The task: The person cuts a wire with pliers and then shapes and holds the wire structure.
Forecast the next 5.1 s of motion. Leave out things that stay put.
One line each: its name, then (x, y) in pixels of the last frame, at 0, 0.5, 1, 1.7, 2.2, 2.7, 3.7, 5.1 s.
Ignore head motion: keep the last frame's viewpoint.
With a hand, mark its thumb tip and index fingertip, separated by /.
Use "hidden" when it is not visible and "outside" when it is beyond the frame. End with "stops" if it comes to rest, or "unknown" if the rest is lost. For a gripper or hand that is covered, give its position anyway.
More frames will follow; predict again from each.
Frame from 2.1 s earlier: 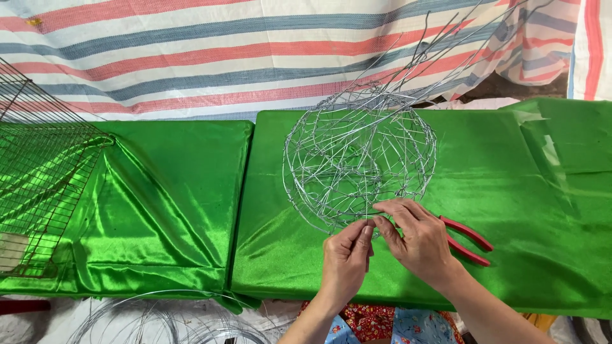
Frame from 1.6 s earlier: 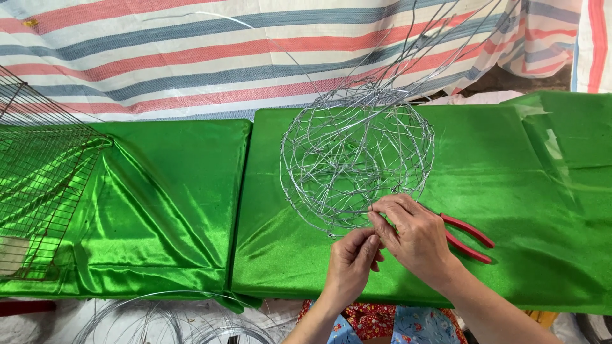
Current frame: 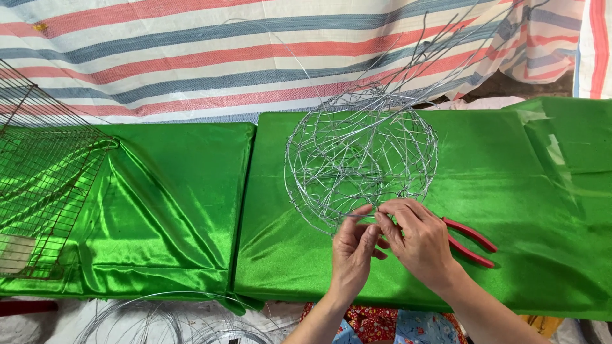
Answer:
left hand: (375, 228)/(372, 208) (381, 233)/(379, 208) (386, 234)/(383, 212) (373, 227)/(378, 226) (363, 221)/(377, 220) (366, 219)/(375, 209) (372, 226)/(365, 209) (354, 245)/(352, 260)
right hand: (378, 216)/(381, 210) (382, 219)/(378, 211) (383, 207)/(383, 204) (391, 215)/(374, 210) (390, 212)/(377, 209) (397, 209)/(382, 202) (376, 212)/(381, 200) (378, 194)/(380, 175)

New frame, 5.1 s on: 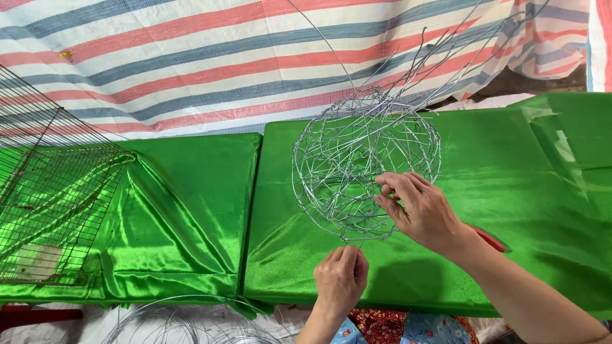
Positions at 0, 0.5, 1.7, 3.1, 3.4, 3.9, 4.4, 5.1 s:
round silver wire basket frame: (367, 162) (367, 161) (367, 154) (403, 167) (396, 174) stops
left hand: (358, 252)/(356, 266) (358, 255)/(355, 263) (355, 240)/(343, 221) (404, 260)/(386, 212) (395, 261)/(385, 216) (394, 252)/(385, 221) (405, 252)/(388, 234) (400, 261)/(380, 224)
right hand: (377, 201)/(378, 182) (367, 174)/(381, 168) (380, 226)/(386, 225) (398, 226)/(404, 192) (399, 224)/(406, 194) (425, 207)/(421, 207) (414, 216)/(405, 195) (395, 241)/(421, 226)

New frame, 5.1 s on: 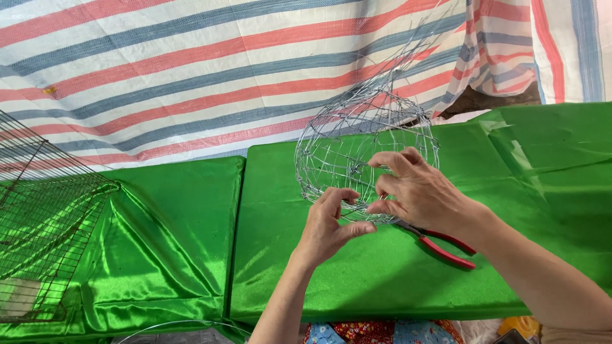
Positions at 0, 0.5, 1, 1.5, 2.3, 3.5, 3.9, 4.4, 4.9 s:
round silver wire basket frame: (367, 155) (367, 155) (367, 156) (363, 157) (368, 156) (376, 157) (379, 153) (380, 159) (378, 161)
left hand: (374, 226)/(356, 199) (367, 218)/(361, 200) (365, 217)/(355, 202) (365, 212)/(357, 203) (374, 216)/(364, 209) (350, 186)/(349, 168) (361, 169)/(359, 151) (363, 199)/(363, 179) (364, 200)/(363, 183)
right hand: (368, 209)/(389, 196) (372, 194)/(394, 190) (369, 192)/(390, 189) (362, 204)/(365, 198) (385, 180)/(383, 169) (380, 175)/(383, 161) (380, 162)/(389, 143) (389, 186)/(390, 166) (382, 190)/(382, 178)

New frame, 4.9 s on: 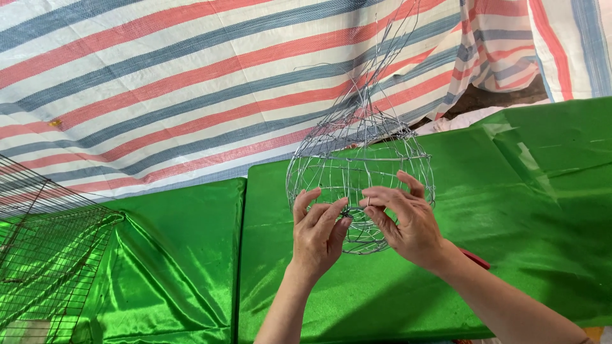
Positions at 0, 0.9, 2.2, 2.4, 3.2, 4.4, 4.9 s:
round silver wire basket frame: (361, 177) (357, 175) (347, 152) (343, 149) (342, 143) (340, 143) (348, 144)
left hand: (349, 217)/(347, 201) (359, 224)/(345, 214) (338, 175)/(328, 174) (334, 174)/(324, 171) (334, 154)/(328, 155) (336, 153)/(331, 153) (314, 158)/(315, 152)
right hand: (367, 206)/(365, 194) (373, 207)/(371, 192) (365, 196)/(359, 190) (364, 195)/(356, 188) (353, 155)/(355, 160) (353, 164)/(350, 169) (356, 166)/(353, 175)

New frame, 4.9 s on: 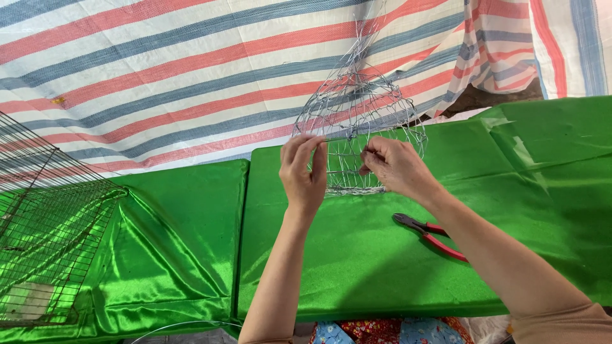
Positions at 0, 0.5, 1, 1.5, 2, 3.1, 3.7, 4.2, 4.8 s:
round silver wire basket frame: (360, 134) (356, 135) (363, 145) (369, 151) (369, 150) (362, 150) (362, 150) (362, 149) (367, 147)
left hand: (324, 146)/(326, 140) (347, 204)/(344, 191) (359, 195)/(354, 183) (364, 185)/(366, 178) (355, 179)/(365, 183) (367, 189)/(361, 175) (368, 191)/(361, 190) (365, 187)/(361, 185) (372, 189)/(367, 187)
right hand: (366, 157)/(362, 165) (364, 162)/(362, 170) (380, 149)/(379, 148) (396, 160)/(390, 155) (402, 159)/(397, 147) (369, 176)/(387, 181) (368, 179)/(384, 183) (366, 181)/(380, 179) (400, 157)/(397, 154)

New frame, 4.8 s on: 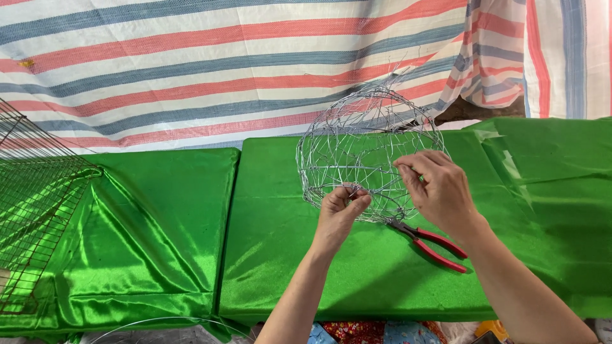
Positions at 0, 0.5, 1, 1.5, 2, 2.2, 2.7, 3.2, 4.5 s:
left hand: (373, 198)/(367, 195) (369, 194)/(362, 190) (370, 195)/(363, 191) (363, 195)/(367, 190) (358, 189)/(368, 189) (355, 191)/(361, 192) (324, 199)/(340, 200) (322, 201)/(340, 207) (366, 181)/(353, 187)
right hand: (404, 167)/(401, 163) (408, 176)/(409, 172) (386, 185)/(380, 187) (376, 192)/(389, 196) (385, 198)/(374, 191) (420, 183)/(413, 172) (408, 176)/(409, 160) (399, 173)/(386, 159) (380, 183)/(377, 154)

